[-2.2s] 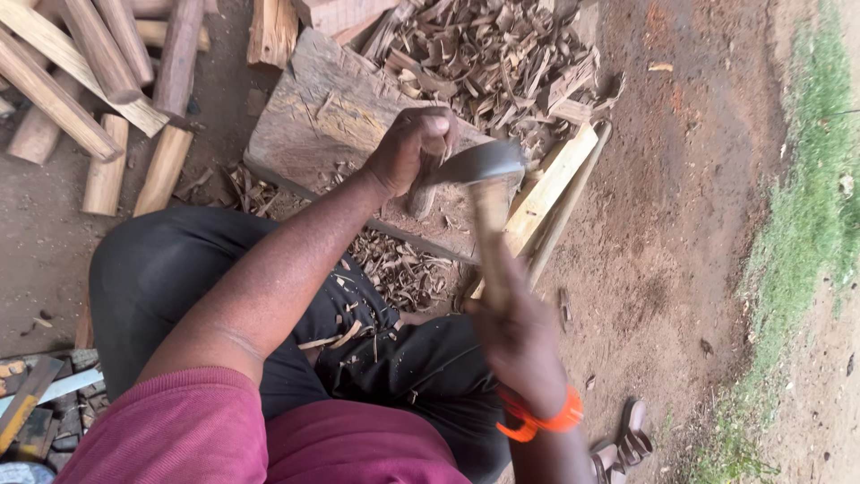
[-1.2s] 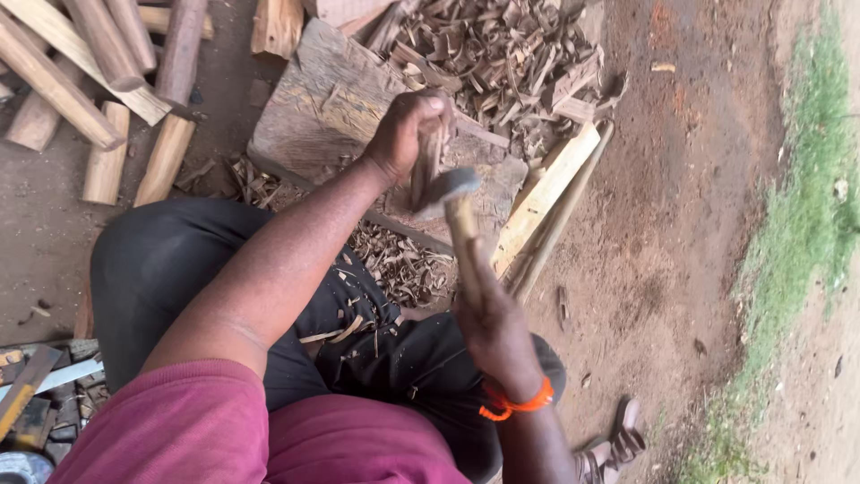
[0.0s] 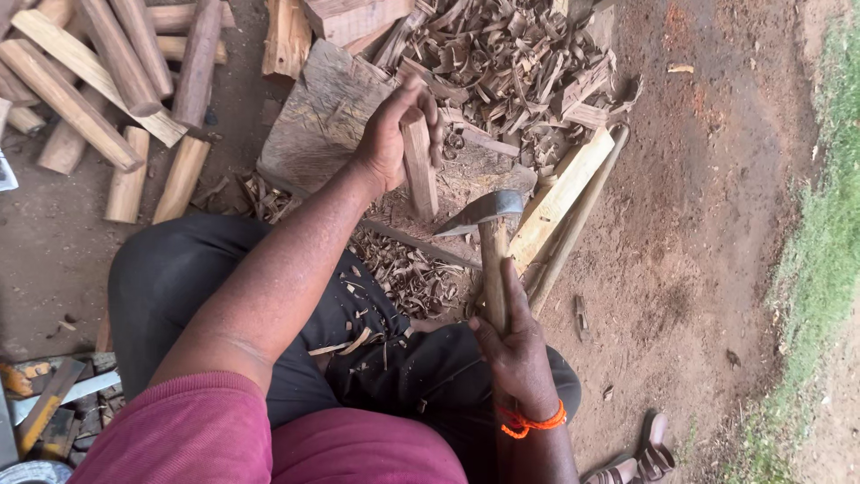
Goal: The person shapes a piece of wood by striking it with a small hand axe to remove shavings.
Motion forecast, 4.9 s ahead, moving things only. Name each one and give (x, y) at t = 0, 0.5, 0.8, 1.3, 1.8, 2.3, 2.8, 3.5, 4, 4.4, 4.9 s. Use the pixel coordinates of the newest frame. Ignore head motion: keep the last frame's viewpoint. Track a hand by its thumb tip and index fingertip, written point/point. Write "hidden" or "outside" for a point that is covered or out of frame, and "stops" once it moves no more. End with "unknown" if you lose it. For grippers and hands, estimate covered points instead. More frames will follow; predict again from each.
small hand axe with wooden handle: (493, 246) (499, 246) (501, 247) (503, 248) (527, 226) (553, 227) (535, 217) (460, 238) (524, 234) (511, 235) (502, 238)
short brown piece of wood: (419, 165) (421, 167) (419, 166) (416, 167) (435, 173) (433, 177) (432, 174) (427, 172) (464, 104) (428, 122) (437, 162)
left hand: (412, 82)/(430, 121) (428, 84)/(438, 126) (425, 77)/(439, 128) (416, 82)/(432, 114) (450, 124)/(457, 148) (456, 135)/(453, 146) (445, 119)/(451, 137) (433, 97)/(450, 117) (409, 67)/(409, 72) (443, 138)/(455, 107) (459, 129)/(467, 119)
right hand: (472, 324)/(509, 260) (475, 326)/(514, 262) (477, 326)/(518, 261) (481, 326)/(520, 261) (500, 323)/(548, 251) (511, 320)/(571, 250) (509, 313)/(554, 243) (457, 320)/(478, 250) (504, 311)/(536, 251) (491, 306)/(524, 249) (480, 316)/(514, 250)

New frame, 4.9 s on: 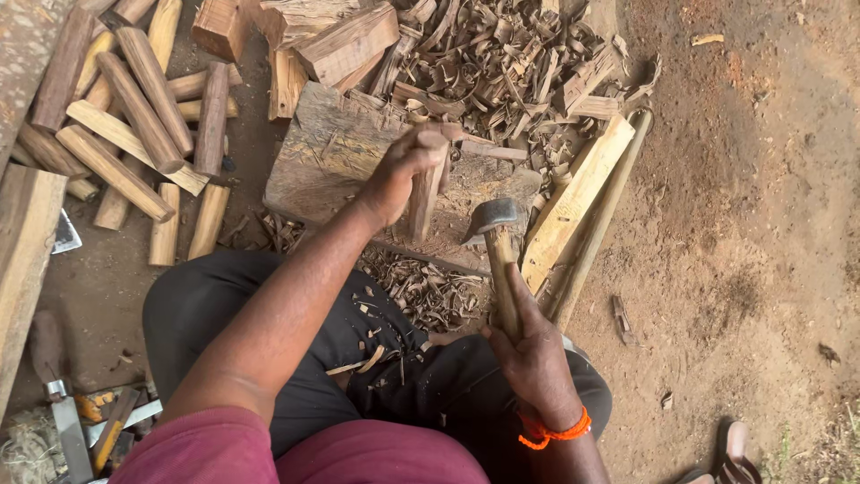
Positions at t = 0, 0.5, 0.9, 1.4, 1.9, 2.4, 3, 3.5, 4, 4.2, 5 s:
small hand axe with wooden handle: (500, 253) (584, 238) (623, 240) (674, 242) (689, 248) (618, 239) (478, 237) (469, 244) (457, 253) (518, 243) (472, 255)
short brown piece of wood: (426, 186) (428, 200) (431, 203) (431, 202) (427, 204) (429, 204) (431, 198) (430, 190) stops
left hand: (439, 153)/(452, 141) (438, 160)/(445, 166) (442, 164)/(449, 170) (443, 166)/(452, 172) (443, 165)/(447, 174) (440, 159)/(449, 166) (443, 153)/(452, 162) (434, 138)/(446, 151) (431, 133)/(443, 148) (427, 133)/(436, 146) (429, 136)/(438, 141)
right hand: (485, 333)/(514, 264) (534, 344)/(611, 262) (547, 347)/(652, 264) (578, 362)/(707, 286) (588, 361)/(709, 287) (538, 336)/(612, 261) (477, 326)/(484, 251) (465, 323)/(481, 248) (462, 329)/(469, 256) (500, 329)/(538, 260) (467, 325)/(486, 261)

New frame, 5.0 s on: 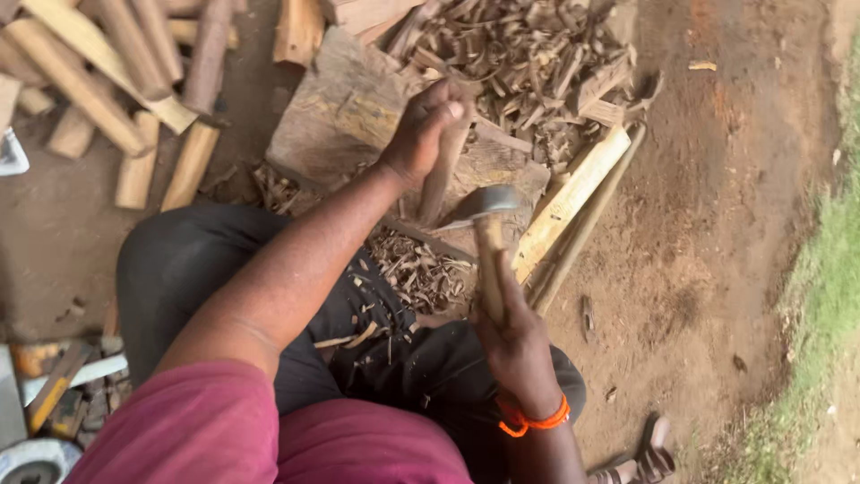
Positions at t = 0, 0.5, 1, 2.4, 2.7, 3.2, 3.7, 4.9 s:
small hand axe with wooden handle: (489, 242) (540, 224) (508, 218) (502, 231) (489, 238) (496, 236) (574, 222) (488, 232)
short brown piece of wood: (445, 161) (439, 177) (441, 169) (434, 161) (426, 163) (434, 158) (448, 158) (432, 162)
left hand: (455, 111)/(461, 117) (460, 133)/(463, 140) (463, 129)/(463, 140) (451, 112)/(462, 115) (433, 103)/(444, 111) (437, 94)/(457, 110) (461, 115)/(468, 132) (434, 94)/(455, 104)
right hand: (473, 311)/(507, 250) (512, 309)/(558, 242) (491, 304)/(517, 241) (482, 312)/(506, 262) (479, 313)/(505, 249) (479, 310)/(506, 242) (532, 312)/(600, 241) (476, 300)/(503, 232)

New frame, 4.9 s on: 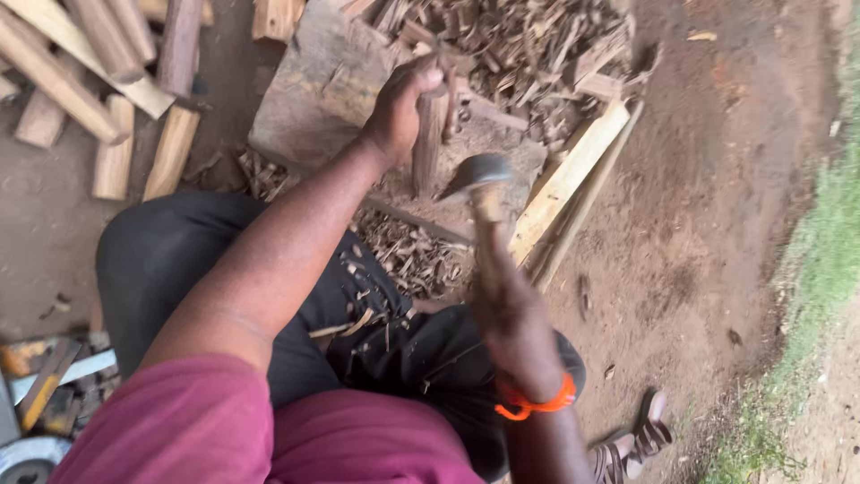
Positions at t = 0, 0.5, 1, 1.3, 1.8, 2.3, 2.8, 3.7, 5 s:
small hand axe with wooden handle: (488, 215) (491, 234) (489, 225) (491, 217) (503, 216) (497, 219) (500, 211) (592, 202) (674, 216)
short brown piece of wood: (429, 140) (432, 150) (435, 143) (417, 141) (448, 128) (446, 139) (448, 142) (448, 151) (449, 155)
left hand: (430, 65)/(453, 77) (441, 78)/(461, 87) (447, 99)/(459, 100) (433, 86)/(430, 105) (445, 46)/(480, 64) (476, 92)/(467, 88) (456, 84)/(469, 104) (460, 106)/(468, 120) (457, 106)/(469, 121)
right hand: (475, 286)/(504, 215) (474, 303)/(506, 240) (476, 294)/(498, 226) (470, 285)/(508, 216) (473, 295)/(500, 229) (472, 292)/(512, 223) (481, 292)/(515, 221) (529, 296)/(597, 211) (586, 316)/(723, 252)

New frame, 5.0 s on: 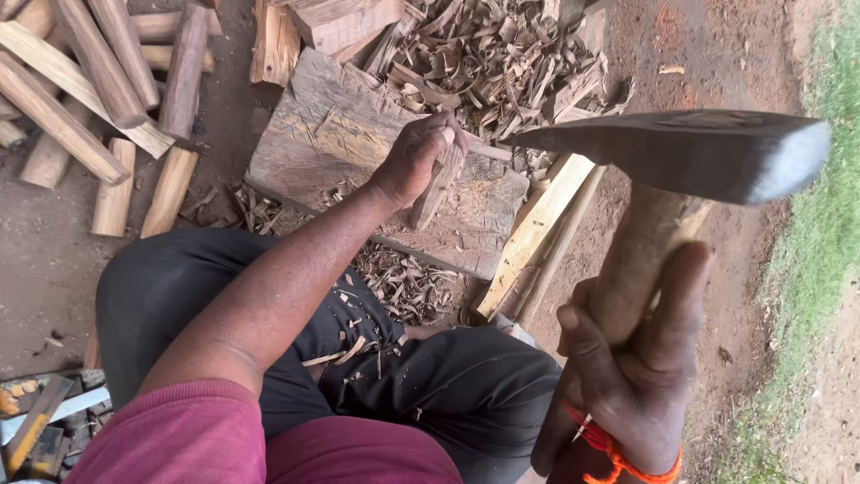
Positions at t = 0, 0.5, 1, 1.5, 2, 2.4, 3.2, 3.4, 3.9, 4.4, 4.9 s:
small hand axe with wooden handle: (648, 235) (624, 227) (573, 224) (544, 220) (527, 222) (537, 224) (496, 250) (502, 227) (484, 229) (534, 211) (508, 228)
short brown piece of wood: (439, 183) (436, 181) (434, 172) (429, 170) (431, 170) (429, 168) (433, 179) (428, 181) (432, 178) stops
left hand: (446, 138)/(457, 151) (444, 132)/(455, 148) (437, 120)/(451, 136) (427, 115)/(442, 131) (426, 112)/(445, 130) (426, 105)/(444, 125) (450, 128)/(452, 132) (442, 117)/(453, 143) (445, 114)/(457, 133) (452, 133)/(457, 137) (462, 133)/(459, 139)
right hand: (574, 331)/(694, 267) (557, 323)/(652, 252) (511, 321)/(579, 244) (506, 307)/(550, 230) (489, 305)/(535, 232) (503, 318)/(547, 239) (484, 321)/(512, 260) (491, 310)/(524, 230) (484, 299)/(498, 226) (515, 303)/(557, 222) (494, 307)/(515, 238)

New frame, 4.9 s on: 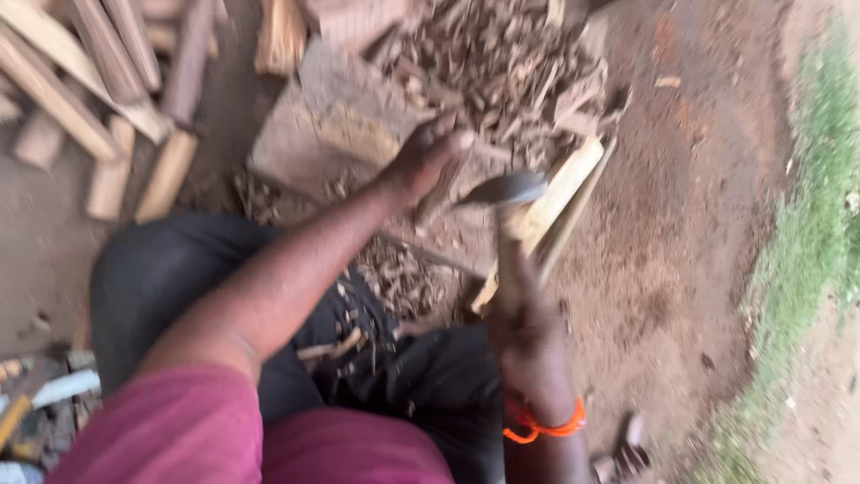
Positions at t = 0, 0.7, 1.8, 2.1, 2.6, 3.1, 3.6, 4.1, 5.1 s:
small hand axe with wooden handle: (511, 233) (486, 249) (496, 231) (603, 239) (600, 228) (527, 222) (486, 228) (467, 232) (457, 237)
short brown piece of wood: (441, 184) (436, 184) (436, 187) (429, 186) (431, 191) (429, 186) (430, 185) (431, 173) (431, 167)
left hand: (466, 139)/(463, 144) (446, 121)/(463, 118) (449, 128)/(461, 148) (451, 125)/(454, 147) (453, 129)/(461, 149) (452, 121)/(457, 145) (451, 119)/(457, 137) (442, 104)/(450, 130) (441, 106)/(448, 124)
right hand: (495, 311)/(517, 243) (473, 314)/(500, 255) (488, 310)/(514, 239) (537, 322)/(615, 253) (528, 313)/(610, 245) (500, 301)/(534, 236) (485, 301)/(504, 233) (465, 307)/(486, 235) (459, 304)/(482, 237)

